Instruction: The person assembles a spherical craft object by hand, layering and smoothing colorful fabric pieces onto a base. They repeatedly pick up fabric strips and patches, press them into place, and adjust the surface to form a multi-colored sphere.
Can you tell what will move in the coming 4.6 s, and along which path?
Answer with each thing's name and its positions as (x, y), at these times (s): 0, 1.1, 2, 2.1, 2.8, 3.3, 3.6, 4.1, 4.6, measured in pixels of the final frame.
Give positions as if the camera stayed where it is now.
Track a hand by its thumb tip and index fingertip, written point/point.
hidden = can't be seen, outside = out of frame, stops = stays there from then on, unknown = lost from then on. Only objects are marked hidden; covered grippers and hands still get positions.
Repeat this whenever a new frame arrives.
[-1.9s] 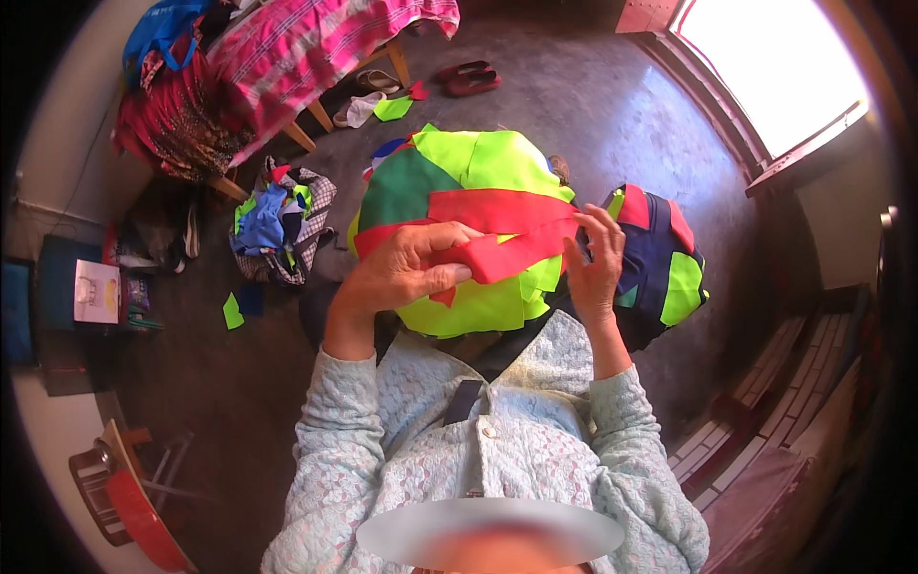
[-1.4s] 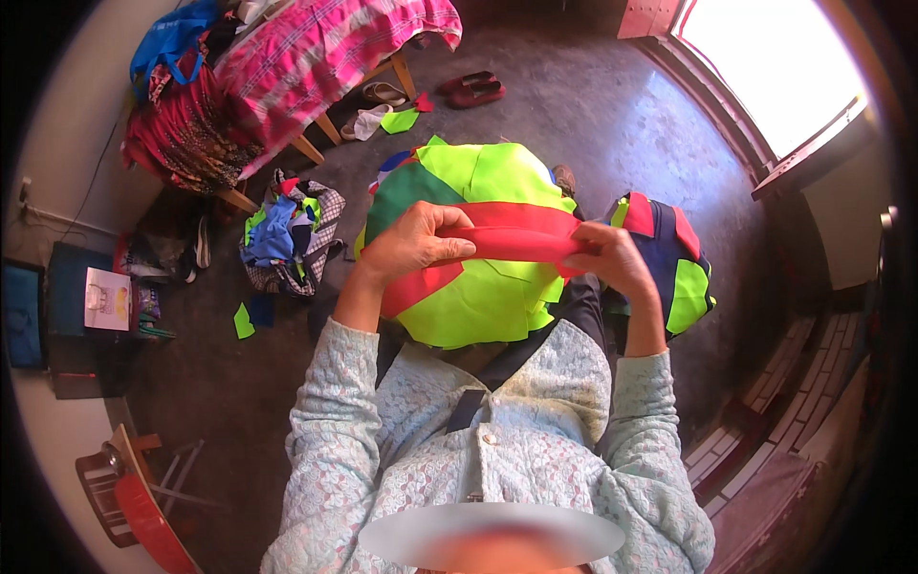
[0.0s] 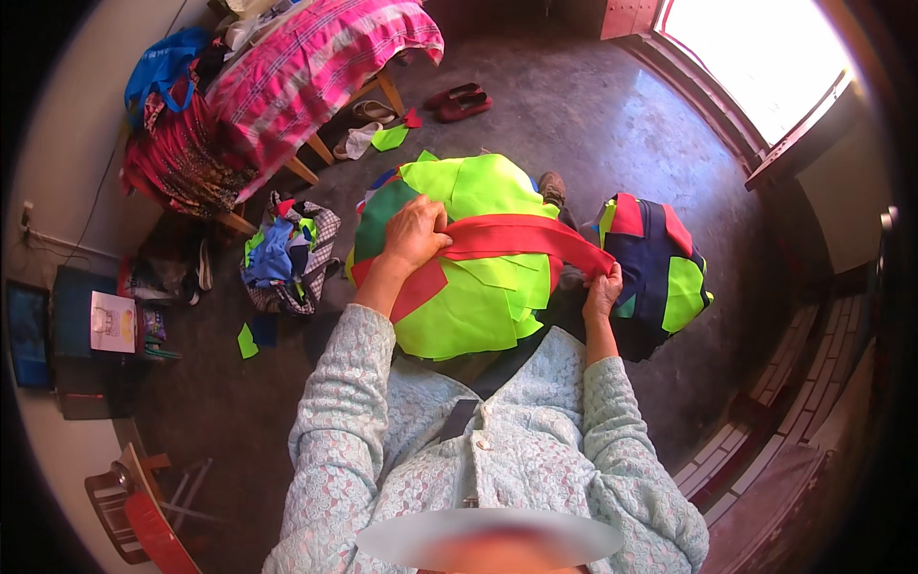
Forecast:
long red fabric strip: (524, 235) (512, 254) (482, 283) (473, 289) (465, 298) stops
left hand: (446, 244)/(437, 229) (378, 271)/(380, 259) (439, 273)/(421, 241) (456, 282)/(437, 242) (439, 204)/(423, 177) (441, 218)/(427, 189) (443, 217)/(428, 189) (440, 219)/(426, 191) (448, 215)/(432, 187)
right hand: (600, 265)/(601, 256) (647, 230)/(658, 214) (535, 255)/(547, 213) (489, 286)/(494, 245) (447, 209)/(448, 173) (450, 225)/(454, 192) (439, 208)/(444, 175) (448, 197)/(452, 172) (463, 189)/(469, 152)

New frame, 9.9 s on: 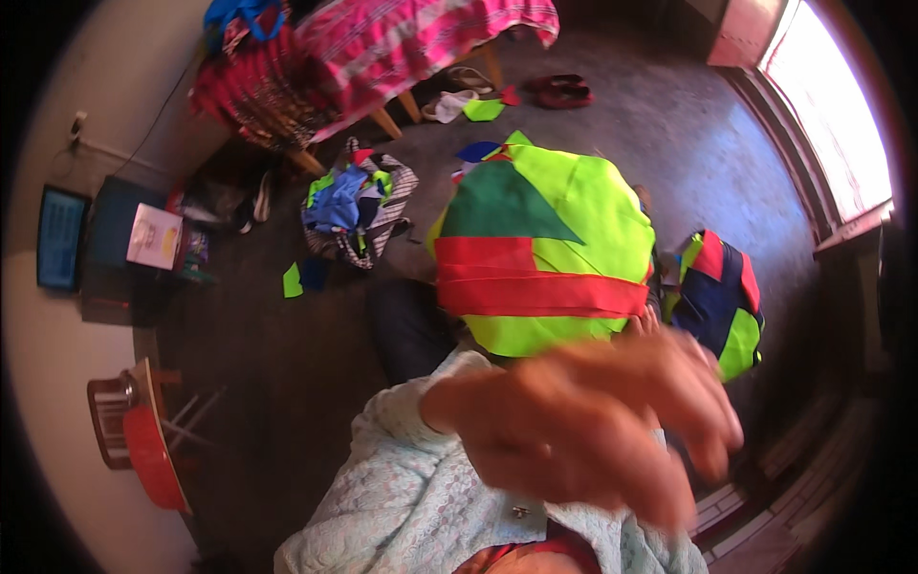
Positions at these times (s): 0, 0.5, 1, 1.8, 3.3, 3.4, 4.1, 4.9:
navy triangular fabric piece: (706, 301) (706, 301) (706, 301) (706, 301) (697, 261) (694, 260) (581, 301) (582, 321)
left hand: (610, 516)/(650, 486) outside outside unknown
right hand: (619, 332)/(629, 314) (620, 334)/(629, 316) (613, 331)/(621, 314) (702, 341)/(712, 333) (716, 265)/(720, 255) (714, 266)/(718, 256) (604, 307)/(612, 268) (582, 308)/(591, 270)

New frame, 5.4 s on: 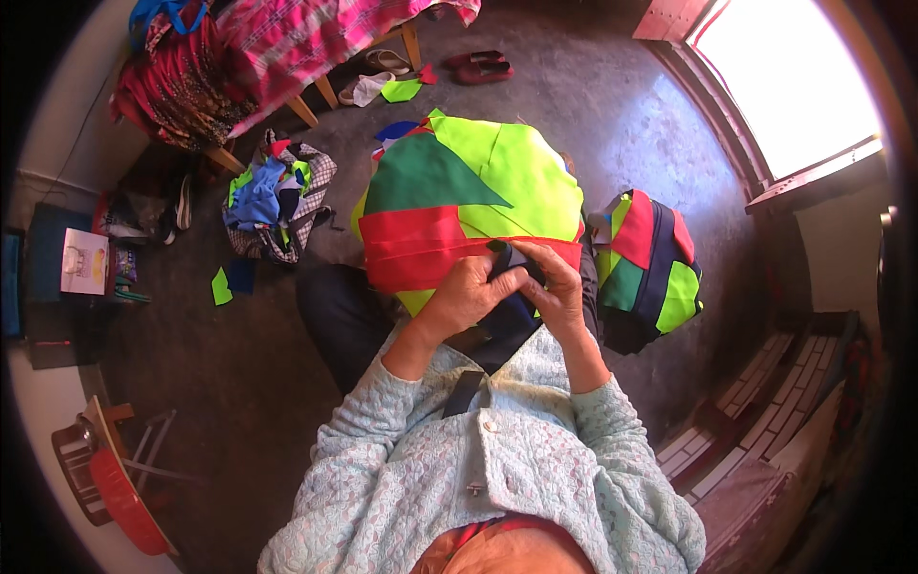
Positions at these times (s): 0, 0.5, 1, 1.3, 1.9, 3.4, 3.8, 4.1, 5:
navy triangular fabric piece: (511, 284) (503, 260) (488, 155) (493, 146) stops
left hand: (522, 278)/(524, 271) (500, 280)/(509, 249) (431, 154)/(431, 136) (420, 138)/(416, 121) (454, 157)/(444, 134) unknown
right hand: (512, 277)/(516, 244) (528, 223)/(519, 221) (545, 125)/(544, 130) (547, 122)/(554, 124) (521, 164)/(529, 126) (658, 297)/(666, 297) (660, 293)/(667, 296) stops

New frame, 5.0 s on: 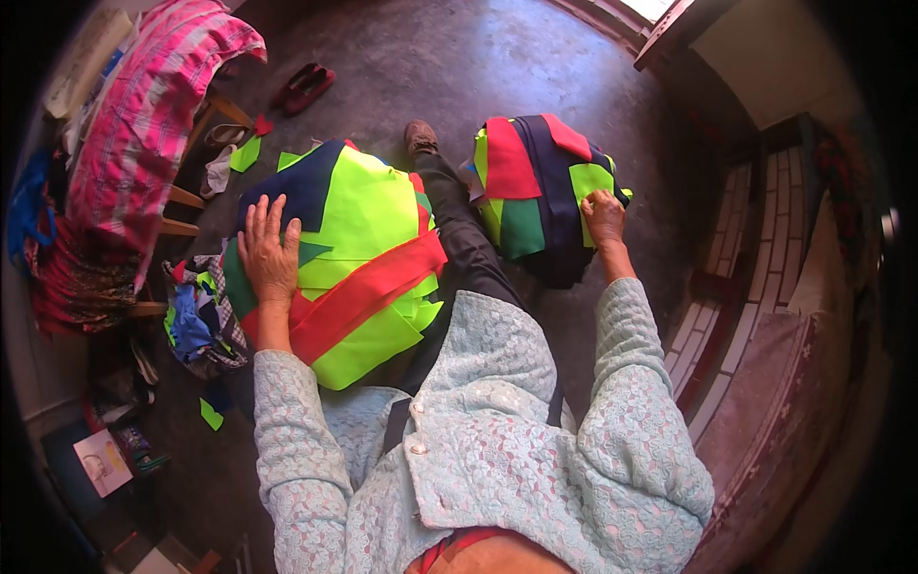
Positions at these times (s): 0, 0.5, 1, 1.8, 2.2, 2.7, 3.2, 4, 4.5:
rounded neon yellow fabric piece: (591, 182) (591, 182) (591, 182) (595, 198) (597, 193) (607, 193) (424, 74) (339, 213) (345, 214)
right hand: (583, 202)/(591, 200) (581, 244)/(597, 214) (588, 244)/(597, 231) (592, 243)/(596, 233) (603, 221)/(605, 218) (639, 181)/(639, 180) (467, 47)/(469, 40) (378, 257)/(369, 250) (382, 255)/(384, 233)

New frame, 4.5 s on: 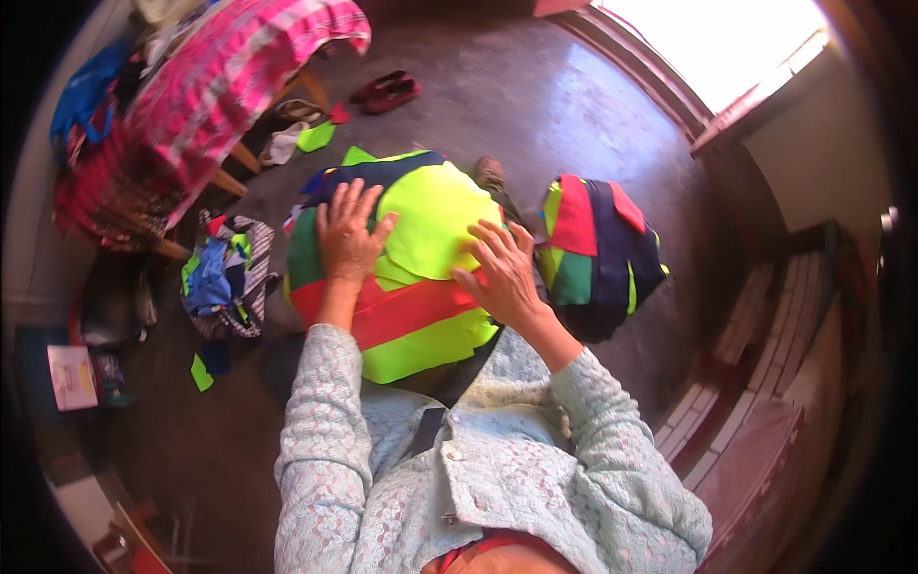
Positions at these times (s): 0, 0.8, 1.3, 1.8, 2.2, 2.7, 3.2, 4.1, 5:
short red fabric patch: (574, 218) (574, 218) (571, 214) (599, 215) (563, 289) (489, 291) (407, 265) (339, 221) (307, 235)
right hand: (457, 269)/(466, 249) (462, 238)/(463, 204) (564, 254)/(573, 235) (611, 223)/(605, 227) (582, 282)/(577, 285) (502, 306)/(498, 295) (533, 292)/(528, 280) (521, 316)/(528, 294) (636, 233)/(645, 231)

